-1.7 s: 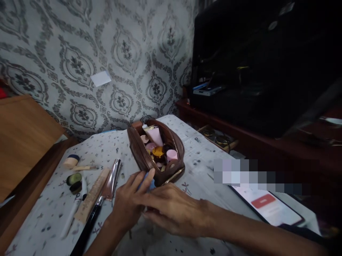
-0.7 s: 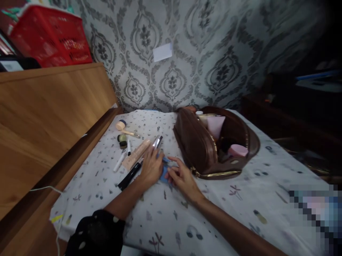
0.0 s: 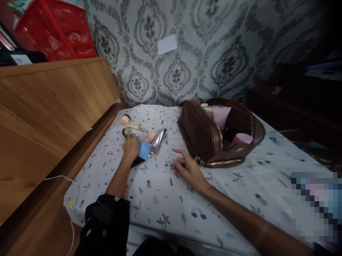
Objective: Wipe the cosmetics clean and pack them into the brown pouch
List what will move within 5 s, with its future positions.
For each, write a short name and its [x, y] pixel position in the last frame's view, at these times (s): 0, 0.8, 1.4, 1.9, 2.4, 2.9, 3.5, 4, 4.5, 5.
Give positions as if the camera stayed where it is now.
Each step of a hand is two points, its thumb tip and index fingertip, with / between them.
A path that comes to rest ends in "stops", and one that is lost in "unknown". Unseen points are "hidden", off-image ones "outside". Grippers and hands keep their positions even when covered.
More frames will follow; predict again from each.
blue cleaning cloth: [144, 150] [155, 144] [174, 164] [170, 164] [171, 160] [164, 165] [165, 162] [166, 160] [170, 159] [174, 158]
white tube with black cap: [146, 136] [161, 132] [179, 147] [184, 148] [179, 165] [169, 160] [172, 153] [176, 154] [175, 158] [178, 156]
left hand: [137, 138]/[136, 136] [156, 141]/[156, 137] [176, 152]/[176, 155] [171, 145]/[166, 156] [177, 149]/[173, 146] [164, 141]/[161, 150] [162, 139]/[163, 147] [161, 141]/[162, 142] [175, 152]/[171, 161] [180, 166]/[179, 152]
right hand: [173, 160]/[171, 152] [176, 156]/[171, 150] [179, 153]/[176, 151] [182, 154]/[179, 153] [180, 159]/[177, 170] [173, 178]/[170, 159] [177, 160]/[177, 157] [180, 155]/[177, 152] [175, 160]/[176, 159] [180, 154]/[183, 156]

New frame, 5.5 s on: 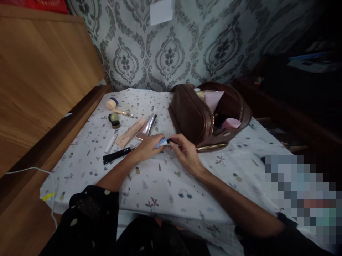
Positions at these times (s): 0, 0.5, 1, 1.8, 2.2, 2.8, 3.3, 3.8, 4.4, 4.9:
blue cleaning cloth: [161, 143] [161, 144] [160, 143] [160, 144] [161, 144] [162, 146] [165, 147] [163, 148] [165, 149] [164, 155]
white tube with black cap: [165, 142] [165, 144] [166, 143] [165, 144] [165, 144] [166, 145] [168, 147] [169, 147] [174, 145] [177, 140]
left hand: [165, 146]/[161, 145] [165, 147]/[161, 146] [166, 147]/[162, 146] [164, 147]/[162, 146] [164, 147]/[162, 146] [164, 148]/[164, 147] [165, 149]/[164, 149] [165, 149]/[164, 149] [174, 150]/[167, 152] [176, 150]/[167, 150]
right hand: [170, 142]/[169, 141] [168, 142]/[171, 134] [169, 144]/[168, 135] [170, 142]/[170, 137] [169, 143]/[171, 134] [170, 144]/[169, 137] [167, 148]/[166, 137] [176, 144]/[177, 148] [183, 141]/[185, 143] [191, 129]/[192, 131]

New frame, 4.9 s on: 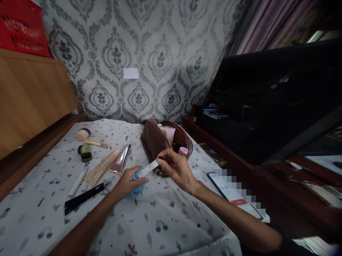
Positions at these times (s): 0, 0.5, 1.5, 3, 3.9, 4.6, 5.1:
blue cleaning cloth: [138, 185] [137, 189] [135, 197] [135, 199] [134, 200] [125, 229] [125, 185]
white tube with black cap: [149, 169] [172, 139] [179, 133] [176, 134] hidden [175, 135] [175, 135]
right hand: [157, 159]/[159, 160] [183, 128]/[185, 131] [177, 125]/[177, 124] [177, 127]/[172, 125] [151, 133]/[148, 131] [109, 186]/[108, 185] unknown

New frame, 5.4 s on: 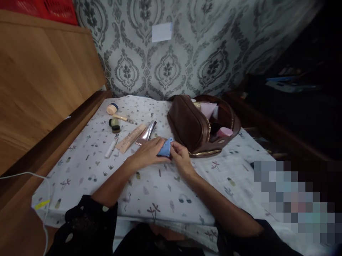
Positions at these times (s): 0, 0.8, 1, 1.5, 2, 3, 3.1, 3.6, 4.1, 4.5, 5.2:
blue cleaning cloth: [166, 148] [158, 148] [158, 149] [159, 151] [156, 143] [162, 149] [160, 149] [160, 149] [157, 150] [159, 148] [161, 153]
black tube with silver cap: hidden [150, 156] [150, 157] [150, 158] [157, 153] [161, 155] [160, 154] [170, 151] [168, 149] [172, 146] [177, 151]
left hand: [170, 157]/[166, 146] [167, 161]/[165, 157] [167, 161]/[164, 157] [167, 160]/[163, 158] [161, 145]/[164, 141] [170, 158]/[171, 149] [169, 155]/[171, 147] [168, 156]/[167, 148] [166, 147]/[160, 151] [169, 156]/[165, 152] [173, 158]/[169, 155]
right hand: [165, 146]/[167, 151] [167, 148]/[161, 142] [166, 148]/[163, 145] [167, 147]/[165, 148] [170, 143]/[171, 147] [176, 140]/[174, 145] [177, 139]/[172, 141] [178, 139]/[180, 145] [183, 136]/[181, 139] [184, 138]/[184, 141] [187, 140]/[190, 144]

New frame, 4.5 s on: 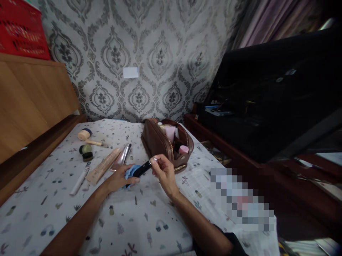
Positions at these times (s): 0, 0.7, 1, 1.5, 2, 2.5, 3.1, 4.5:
blue cleaning cloth: [131, 172] [134, 178] [130, 176] [129, 171] [134, 176] [146, 158] [157, 162] [158, 161]
black tube with silver cap: [141, 170] [145, 174] [144, 164] [161, 127] [175, 126] [171, 129] [175, 130] [180, 132]
left hand: [141, 179]/[138, 175] [145, 181]/[142, 178] [141, 174]/[138, 174] [135, 166]/[133, 170] [141, 173]/[139, 175] [144, 160]/[154, 146] [152, 157]/[167, 146] [154, 157]/[167, 147]
right hand: [151, 160]/[153, 162] [153, 162]/[156, 165] [152, 151]/[155, 152] [168, 111]/[175, 115] [180, 111]/[184, 113] [175, 116]/[176, 117] [179, 118]/[179, 119] [177, 120]/[178, 119]

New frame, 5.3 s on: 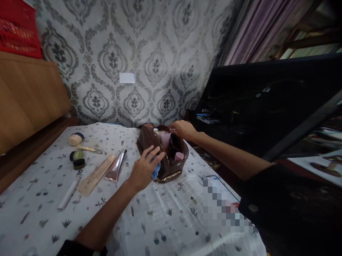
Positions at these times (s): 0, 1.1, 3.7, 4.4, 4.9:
blue cleaning cloth: [156, 171] [156, 170] [110, 157] [98, 156] [125, 173]
slim cream and gold tube: [90, 149] [90, 149] [90, 149] [92, 149] [128, 176]
left hand: [150, 165]/[164, 153] [151, 165]/[164, 154] [112, 159]/[112, 150] [93, 152]/[100, 149] [129, 171]/[128, 167]
right hand: [172, 130]/[169, 130] [172, 127]/[166, 125] [121, 176]/[119, 176] [121, 186]/[118, 190] [130, 173]/[127, 172]

